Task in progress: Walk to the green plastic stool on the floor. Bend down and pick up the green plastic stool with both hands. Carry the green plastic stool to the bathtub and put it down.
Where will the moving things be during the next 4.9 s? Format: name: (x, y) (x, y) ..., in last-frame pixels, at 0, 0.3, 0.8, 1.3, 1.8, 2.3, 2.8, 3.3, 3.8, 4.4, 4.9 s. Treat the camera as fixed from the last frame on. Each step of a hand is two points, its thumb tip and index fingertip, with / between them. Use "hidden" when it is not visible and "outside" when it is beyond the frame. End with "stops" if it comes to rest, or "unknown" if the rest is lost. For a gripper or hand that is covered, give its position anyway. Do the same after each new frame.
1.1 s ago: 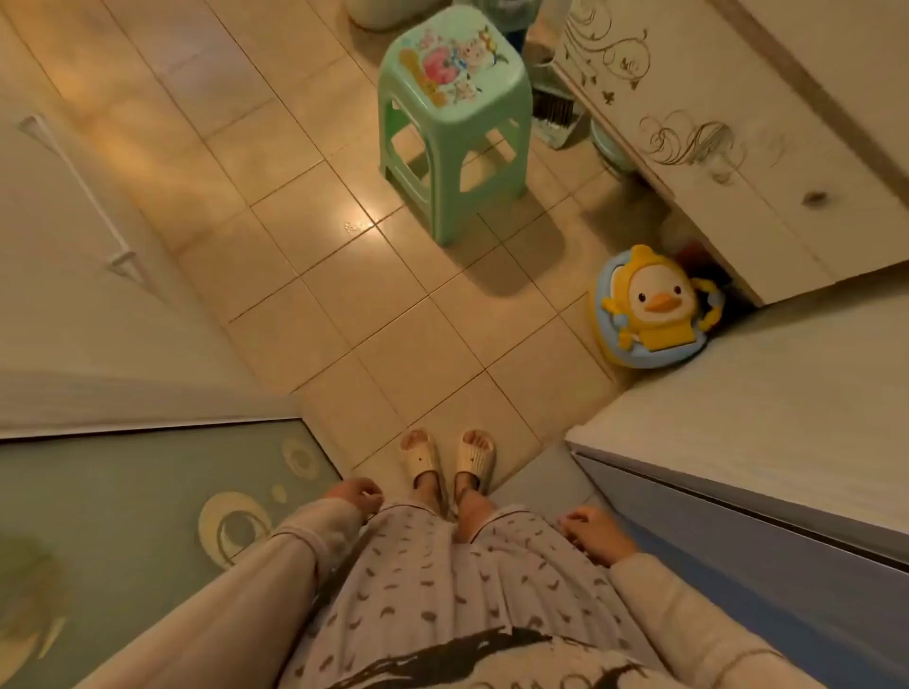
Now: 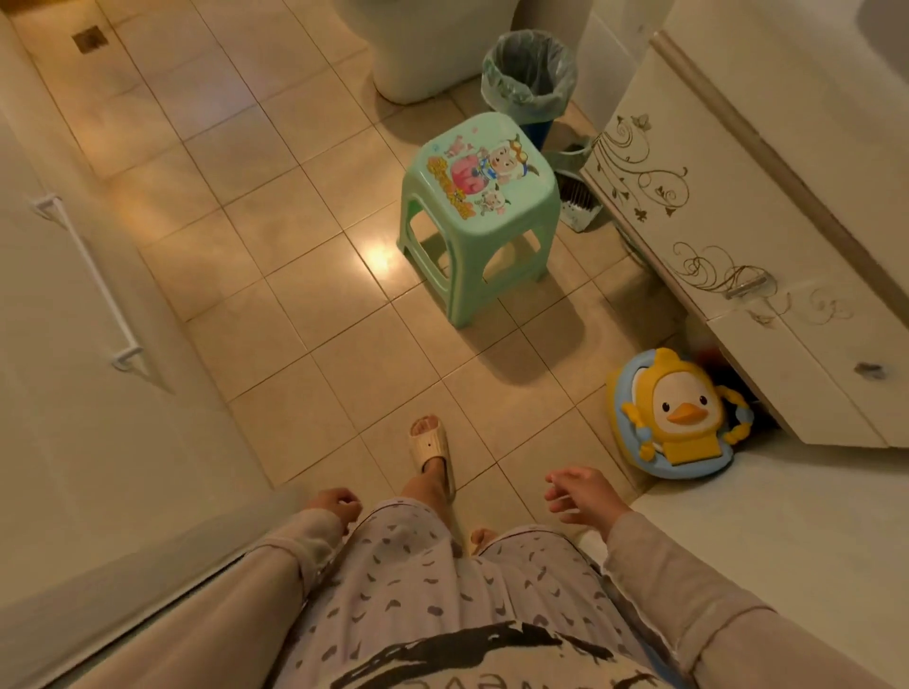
green plastic stool with cartoon print: (479, 199) (479, 199) (479, 199) (479, 199) (479, 199) (482, 196) (483, 186) (405, 122) (282, 35) outside outside
left hand: (357, 509)/(361, 511) (389, 354)/(394, 360) (394, 318)/(400, 322) (426, 265)/(430, 267) (431, 204)/(435, 213) (426, 192)/(437, 211) (437, 172)/(425, 194) (339, 101)/(329, 126) (183, 31)/(190, 29) outside outside
right hand: (553, 475)/(544, 480) (579, 453)/(575, 456) (581, 302)/(573, 306) (587, 222)/(581, 217) (560, 165)/(556, 174) (529, 146)/(519, 166) (532, 134)/(527, 145) (455, 45)/(464, 72) outside outside outside

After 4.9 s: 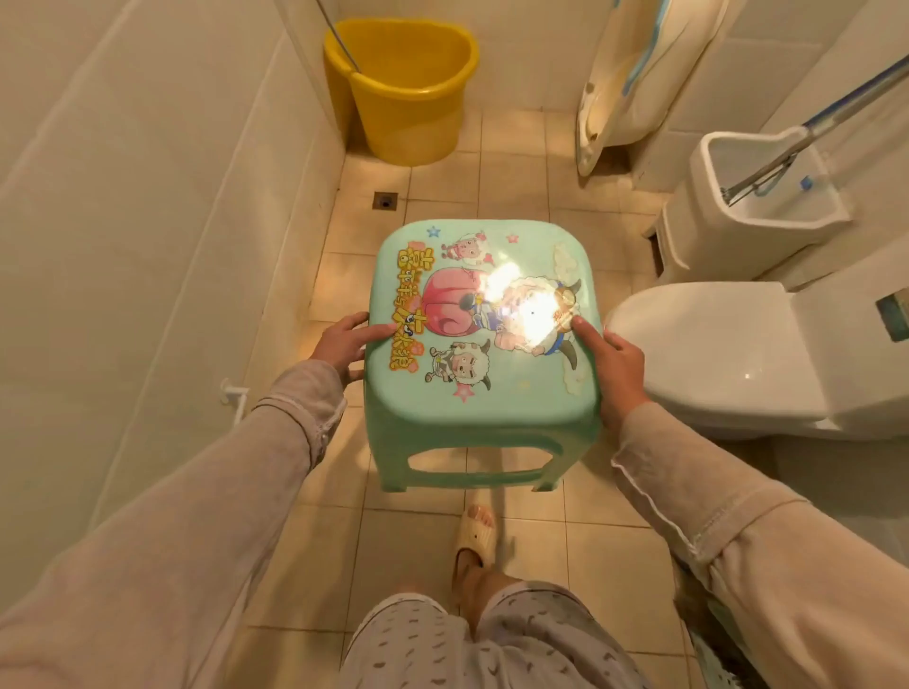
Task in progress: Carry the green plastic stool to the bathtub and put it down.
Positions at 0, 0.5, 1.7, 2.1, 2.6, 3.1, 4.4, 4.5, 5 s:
green plastic stool with cartoon print: (483, 338) (466, 213) (520, 17) outside outside outside (551, 13) (550, 23) (552, 37)
left hand: (395, 328)/(380, 314) (389, 197)/(374, 194) outside outside outside outside outside/(519, 7) (522, 11)/(518, 17) (526, 24)/(521, 27)
right hand: (569, 322)/(565, 332) (532, 186)/(548, 210) outside/(574, 22) outside outside outside (579, 6)/(586, 17) (578, 17)/(585, 24) (579, 33)/(585, 39)

